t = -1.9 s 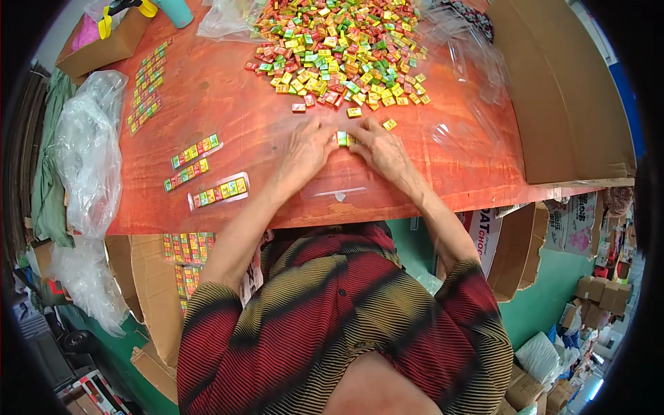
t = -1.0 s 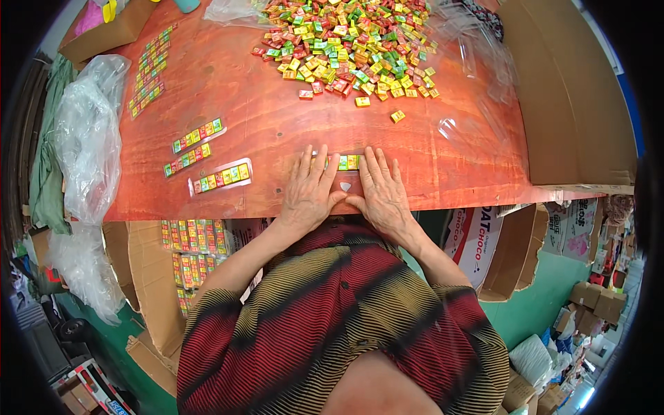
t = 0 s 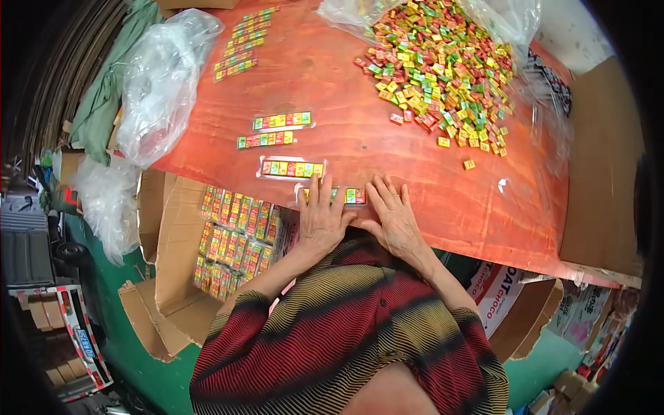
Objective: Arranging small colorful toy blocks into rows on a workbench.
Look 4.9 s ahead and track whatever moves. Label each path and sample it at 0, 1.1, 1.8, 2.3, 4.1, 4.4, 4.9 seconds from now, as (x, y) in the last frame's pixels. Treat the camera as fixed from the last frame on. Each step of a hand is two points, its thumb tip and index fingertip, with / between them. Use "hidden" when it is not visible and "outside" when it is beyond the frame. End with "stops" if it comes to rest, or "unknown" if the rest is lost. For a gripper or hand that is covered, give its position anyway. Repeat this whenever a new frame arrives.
clear tray with a row of colorful blocks: (333, 195) (249, 148) (211, 131) (212, 125) stops
clear tray with a row of colorful blocks: (293, 168) (238, 132) (223, 106) (229, 106) stops
clear tray with a row of colorful blocks: (266, 139) (232, 119) (219, 95) stops
clear tray with a row of colorful blocks: (282, 120) (244, 103) (226, 80) stops
clear plastic tray: hidden hidden hidden hidden (519, 187) (527, 202) (521, 194)
left hand: (356, 216)/(348, 188) (271, 158)/(258, 133) (215, 134)/(208, 114) (211, 128)/(200, 113) unknown
right hand: (361, 228)/(371, 186) (257, 128)/(252, 110) (241, 120)/(241, 101) (507, 209)/(517, 198) (521, 197)/(521, 201) (536, 198)/(537, 202) (487, 232)/(490, 229)

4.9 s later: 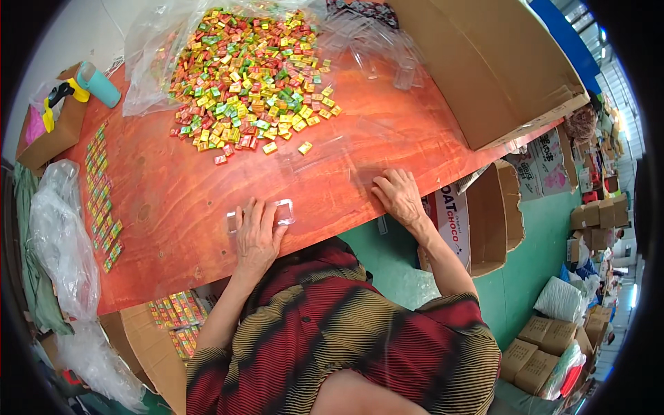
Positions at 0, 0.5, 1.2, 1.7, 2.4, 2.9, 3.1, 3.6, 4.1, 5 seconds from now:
clear plastic tray: (259, 217) (253, 228) (253, 224) (250, 232) (254, 240) (254, 240) (254, 240) (253, 234) stops
clear plastic tray: (320, 157) (316, 166) (310, 174) (288, 190) (293, 200) (293, 200) (293, 200) (300, 194) hidden hidden
left hand: (284, 228)/(275, 207) (280, 233)/(270, 218) (302, 212)/(286, 185) (272, 235)/(256, 211) (251, 137)/(228, 105) (245, 118)/(243, 109) (241, 142)/(237, 131) (264, 238)/(250, 217) (220, 181)/(214, 169) (238, 188)/(234, 179)
right hand: (379, 187)/(381, 182) (323, 181)/(321, 175) (386, 144)/(392, 126) (299, 199)/(292, 187) (285, 110)/(289, 80) (263, 109)/(261, 102) (255, 136)/(250, 129) (301, 201)/(295, 189) (236, 189)/(227, 180) (265, 158)/(266, 147)

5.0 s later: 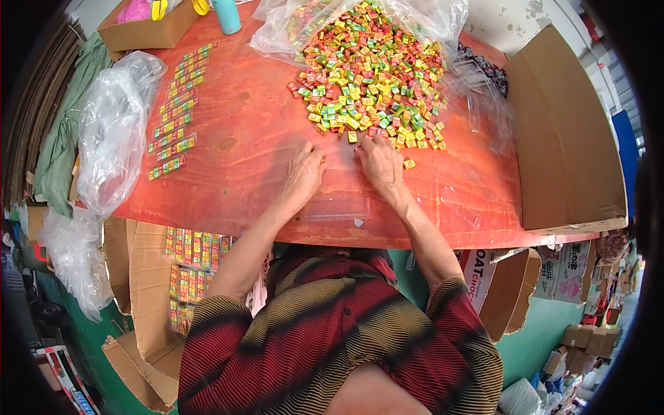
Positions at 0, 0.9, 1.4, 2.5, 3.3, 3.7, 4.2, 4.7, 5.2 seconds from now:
row of red, yellow and green blocks: hidden hidden hidden (312, 160) (339, 160) stops
left hand: (325, 166)/(325, 157) (319, 168)/(320, 157) (312, 166)/(313, 151) (317, 172)/(315, 152) (342, 171)/(345, 151) (349, 175)/(353, 159) stops
right hand: (362, 154)/(367, 144) (332, 114)/(331, 110) (327, 153)/(327, 147) (330, 164)/(335, 151) (361, 171)/(362, 153) (395, 196)/(397, 184) (375, 170)/(377, 159) (391, 163)/(400, 156) (393, 164)/(395, 158)

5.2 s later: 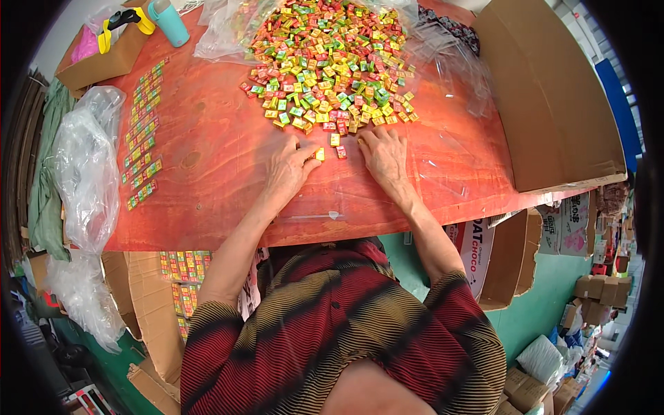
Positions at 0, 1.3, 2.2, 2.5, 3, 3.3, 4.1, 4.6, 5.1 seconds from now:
row of red, yellow and green blocks: (312, 154) (314, 154) (313, 156) (325, 154) (325, 156) (322, 154) (312, 207) (297, 205) (299, 206)
left hand: (319, 165)/(319, 149) (320, 166)/(318, 150) (318, 168)/(317, 151) (321, 166)/(320, 147) (319, 166)/(319, 149) (314, 164)/(315, 148) (309, 234)/(294, 202) (303, 231)/(288, 200) (305, 233)/(287, 200)
right hand: (365, 145)/(366, 138) (342, 159)/(339, 143) (369, 138)/(367, 129) (345, 168)/(339, 145) (338, 164)/(335, 148) (337, 163)/(334, 148) (337, 233)/(335, 206) (312, 229)/(307, 197) (315, 220)/(314, 196)

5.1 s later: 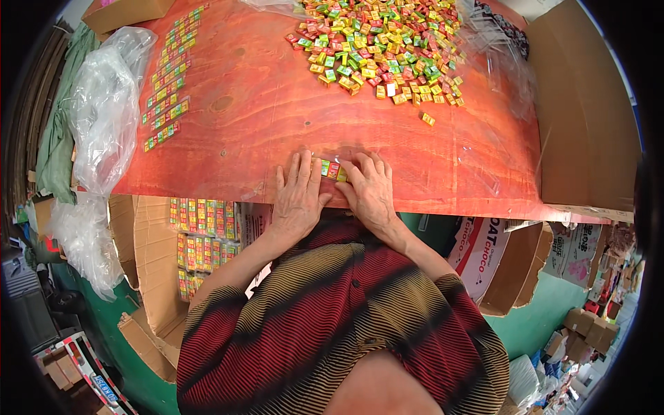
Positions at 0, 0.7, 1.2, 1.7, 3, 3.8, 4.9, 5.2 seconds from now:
clear plastic tray: (328, 169) (341, 174) (258, 136) (246, 131) stops
row of red, yellow and green blocks: (329, 169) (342, 174) (259, 136) (246, 131) stops
left hand: (329, 198)/(317, 161) (344, 201)/(336, 164) (285, 150)/(275, 123) (328, 94)/(326, 79) (338, 108)/(332, 101) (321, 105)/(318, 97) (333, 112)/(321, 102) (342, 115)/(336, 93)
right hand: (343, 186)/(346, 161) (372, 180)/(379, 153) (351, 119)/(349, 100) (376, 97)/(374, 85) (370, 96)/(366, 90) (387, 117)/(386, 107) (355, 108)/(353, 98) (360, 111)/(359, 99)

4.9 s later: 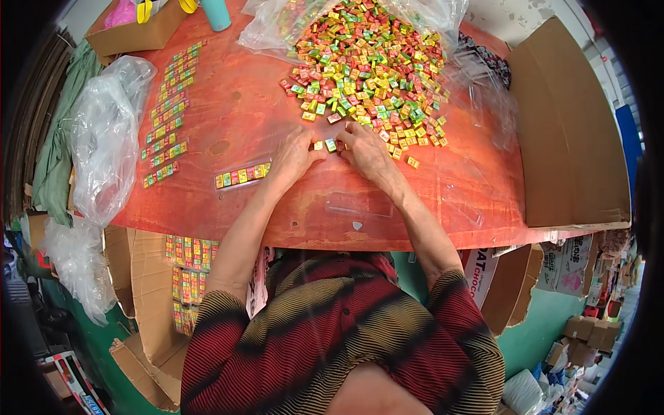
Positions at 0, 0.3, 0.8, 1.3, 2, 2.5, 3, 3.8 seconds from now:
row of red, yellow and green blocks: (324, 145) (331, 146) (344, 159) (355, 161) (353, 159) (354, 159) (348, 160) (338, 157)
left hand: (325, 156)/(314, 145) (333, 158)/(327, 136) (346, 171)/(347, 144) (355, 174)/(355, 157) (356, 171)/(356, 156) (357, 171)/(358, 155) (351, 170)/(351, 154) (341, 166)/(341, 152)
right hand: (346, 151)/(343, 141) (350, 154)/(349, 142) (357, 169)/(357, 159) (372, 171)/(374, 165) (400, 139)/(405, 135) (397, 147)/(396, 144) (376, 127)/(382, 122) (365, 142)/(369, 126)

